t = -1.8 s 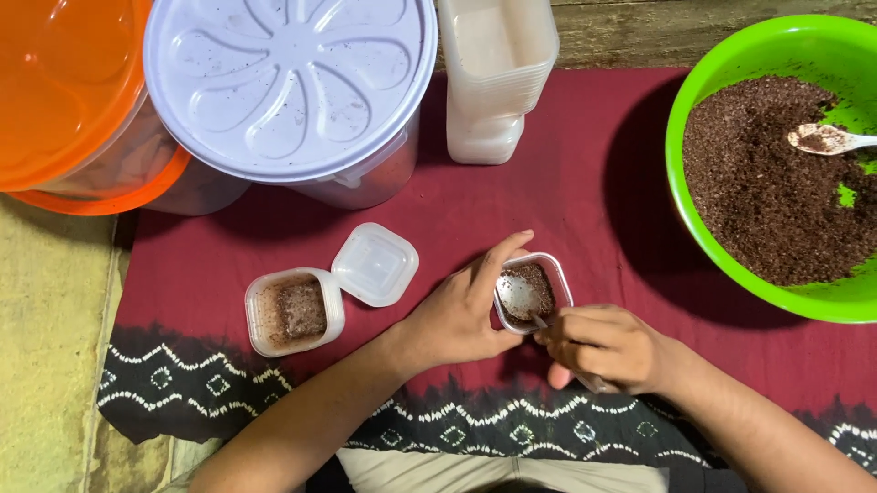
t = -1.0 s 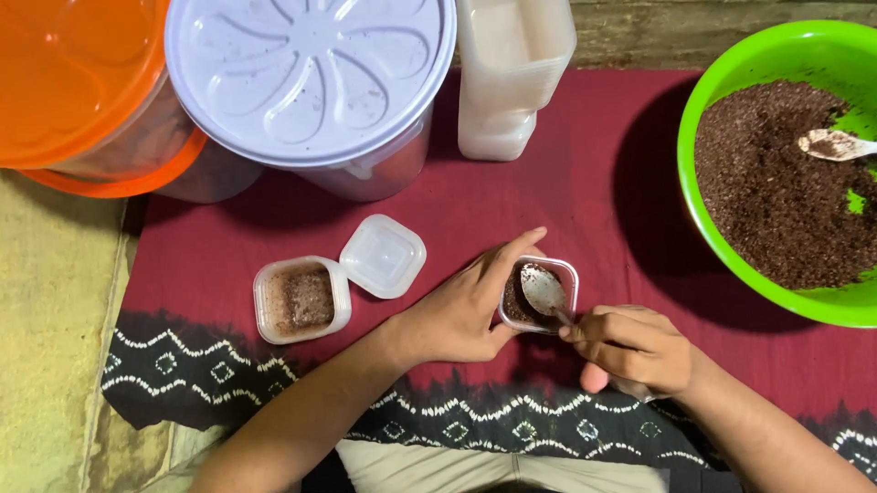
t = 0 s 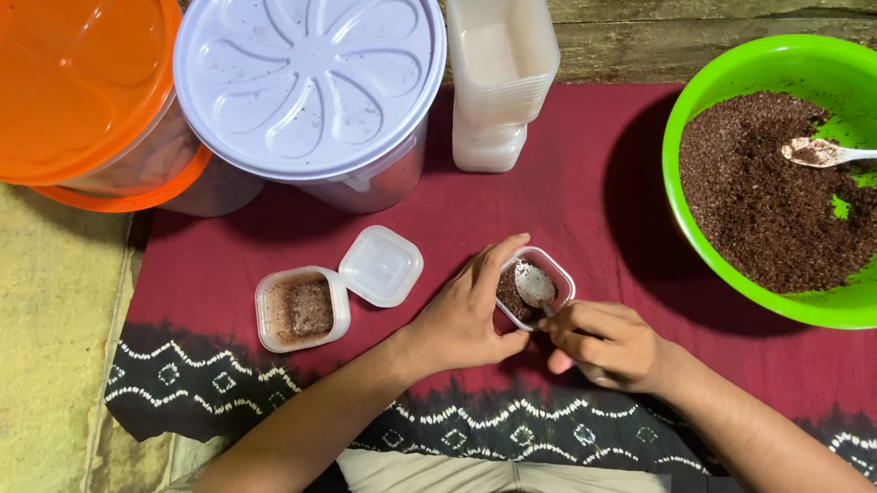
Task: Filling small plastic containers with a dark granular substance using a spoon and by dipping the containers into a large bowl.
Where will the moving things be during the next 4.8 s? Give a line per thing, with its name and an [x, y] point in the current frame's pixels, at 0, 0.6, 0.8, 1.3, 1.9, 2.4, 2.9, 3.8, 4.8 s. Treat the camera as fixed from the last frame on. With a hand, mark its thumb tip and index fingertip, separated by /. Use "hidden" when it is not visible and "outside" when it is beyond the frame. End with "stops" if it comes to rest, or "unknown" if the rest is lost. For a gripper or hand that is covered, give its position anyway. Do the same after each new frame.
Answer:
small clear square plastic container: [532, 289] [531, 287] [530, 289] [532, 288] [537, 293] [541, 283] [698, 235] [744, 213] [744, 214]
metal spoon: [554, 318] [555, 320] [554, 323] [559, 322] [560, 331] [652, 346] outside outside [875, 235]
left hand: [521, 330]/[528, 230] [519, 329]/[523, 233] [518, 326]/[523, 228] [523, 326]/[525, 230] [528, 331]/[530, 234] [542, 321]/[530, 228] [708, 271]/[688, 174] [744, 244]/[741, 162] [744, 244]/[739, 161]
right hand: [547, 363]/[553, 348] [554, 370]/[554, 350] [554, 375]/[554, 354] [562, 374]/[560, 352] [573, 379]/[560, 362] [671, 399]/[650, 369] outside outside [874, 221]/[844, 223]

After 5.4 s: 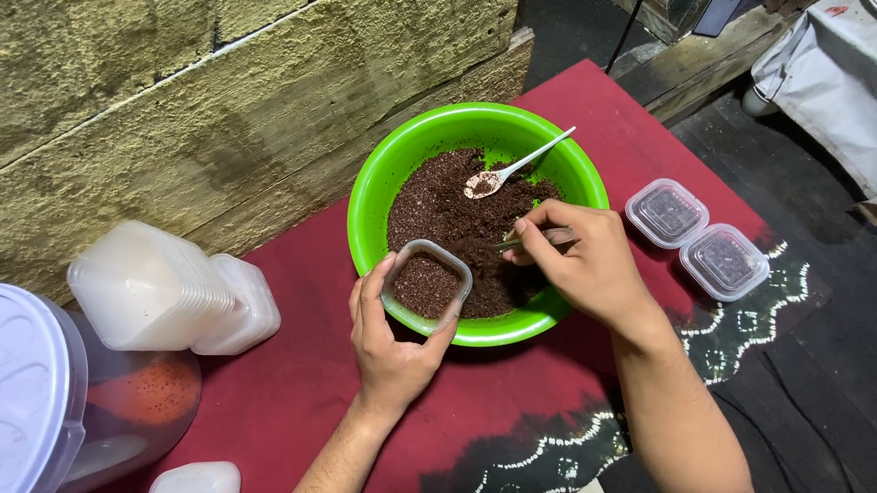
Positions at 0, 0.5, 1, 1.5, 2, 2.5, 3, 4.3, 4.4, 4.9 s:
small clear square plastic container: [426, 288] [423, 288] [427, 286] [428, 286] [428, 285] [427, 286] [425, 287] [303, 479] [301, 467] [295, 469]
metal spoon: [514, 244] [516, 234] [518, 223] [522, 219] [515, 226] [510, 224] [511, 243] [360, 442] [362, 415] [370, 422]
left hand: [452, 304]/[387, 260] [451, 305]/[386, 259] [454, 308]/[390, 259] [456, 308]/[393, 257] [457, 308]/[392, 256] [457, 308]/[391, 256] [454, 307]/[392, 257] outside/[277, 446] outside/[278, 432] outside/[274, 433]
right hand: [515, 226]/[519, 243] [525, 210]/[522, 230] [527, 207]/[530, 219] [542, 206]/[540, 210] [528, 218]/[528, 231] [521, 213]/[520, 233] [544, 237]/[539, 248] [400, 453]/[378, 454] [404, 421]/[382, 426] [390, 434]/[373, 409]

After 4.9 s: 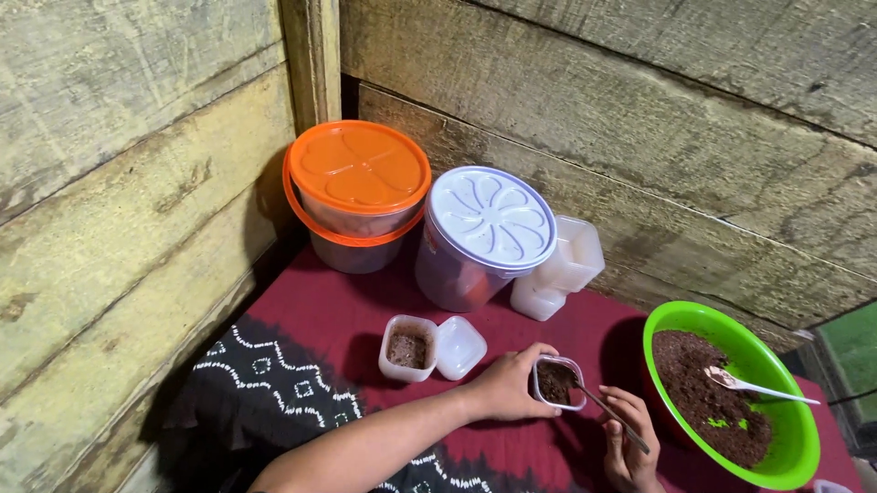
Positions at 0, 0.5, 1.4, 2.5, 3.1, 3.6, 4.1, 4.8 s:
small clear square plastic container: [558, 382] [556, 380] [569, 387] [575, 384] [572, 391] stops
left hand: [557, 414]/[556, 356] [558, 410]/[555, 354] [566, 417]/[570, 361] [579, 412]/[577, 361] [574, 417]/[572, 363] [574, 412]/[578, 362] [576, 415]/[574, 363] [575, 421]/[574, 366]
right hand: [614, 423]/[610, 402] [606, 420]/[600, 407] [631, 407]/[623, 403] [633, 429]/[627, 428] [613, 424]/[614, 424] [626, 425]/[615, 419] stops

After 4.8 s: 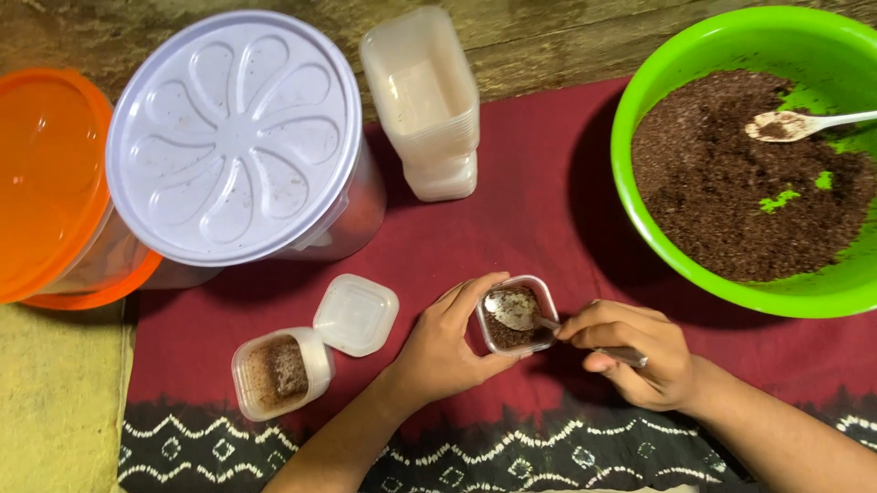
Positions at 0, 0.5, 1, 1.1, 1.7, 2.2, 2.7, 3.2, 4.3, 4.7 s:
small clear square plastic container: [517, 316] [518, 316] [563, 288] [568, 282] [559, 288] [560, 286] stops
metal spoon: [559, 329] [576, 343] [648, 332] [649, 324] [638, 315] [637, 319] [607, 314] [587, 314] [587, 312] [593, 316]
left hand: [531, 352]/[507, 276] [533, 354]/[509, 278] [570, 320]/[554, 249] [576, 316]/[560, 246] [562, 319]/[549, 250] [567, 316]/[547, 245] [565, 313]/[550, 246] [561, 311]/[540, 246] [559, 315]/[541, 245] [561, 309]/[547, 240]
right hand: [590, 364]/[580, 347] [591, 381]/[582, 358] [663, 369]/[636, 340] [655, 361]/[637, 336] [644, 357]/[625, 334] [639, 368]/[626, 340] [621, 353]/[607, 335] [606, 367]/[601, 336] [620, 370]/[604, 339] [624, 389]/[594, 347]

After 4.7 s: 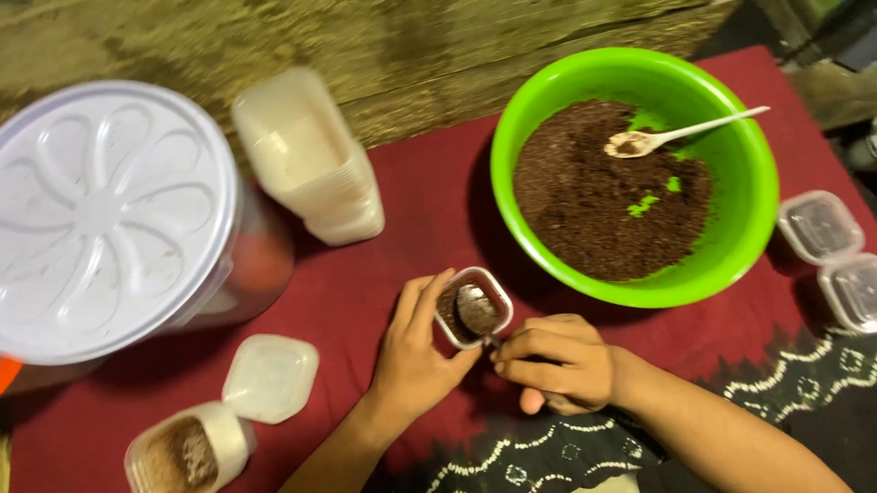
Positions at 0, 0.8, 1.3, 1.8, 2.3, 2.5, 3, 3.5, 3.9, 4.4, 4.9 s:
metal spoon: [493, 342] [718, 196] [697, 193] [666, 215] [653, 241] [655, 242] [674, 223] [670, 226] [658, 236] [679, 226] [688, 225]
left hand: [476, 336]/[450, 272] [488, 340]/[454, 274] [487, 339]/[454, 273] [489, 339]/[456, 273] [491, 340]/[457, 274] [491, 340]/[457, 274] [491, 341]/[457, 274] [492, 341]/[459, 277] [491, 345]/[456, 279] stops
right hand: [526, 410]/[500, 371] [719, 204]/[708, 202] [710, 195]/[708, 175] [668, 220]/[663, 207] [649, 234]/[638, 226] [651, 231]/[645, 226] [694, 211]/[686, 215] [698, 208]/[697, 210] [694, 207]/[684, 228] [747, 204]/[736, 217] [762, 204]/[747, 218]

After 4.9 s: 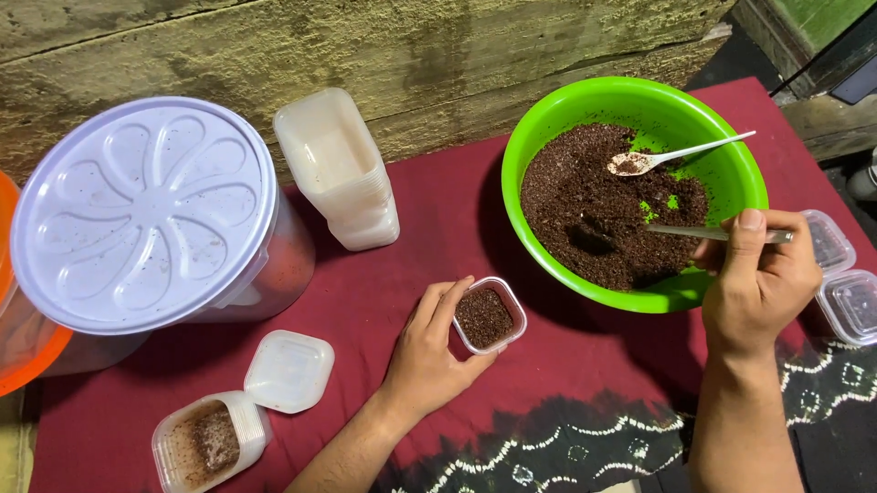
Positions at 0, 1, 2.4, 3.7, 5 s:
metal spoon: [685, 231] [685, 236] [533, 322] [522, 319] [530, 318]
right hand: [752, 211]/[740, 224] [749, 216]/[743, 234] [550, 354]/[554, 344] [540, 324]/[529, 333] [546, 326]/[548, 333]

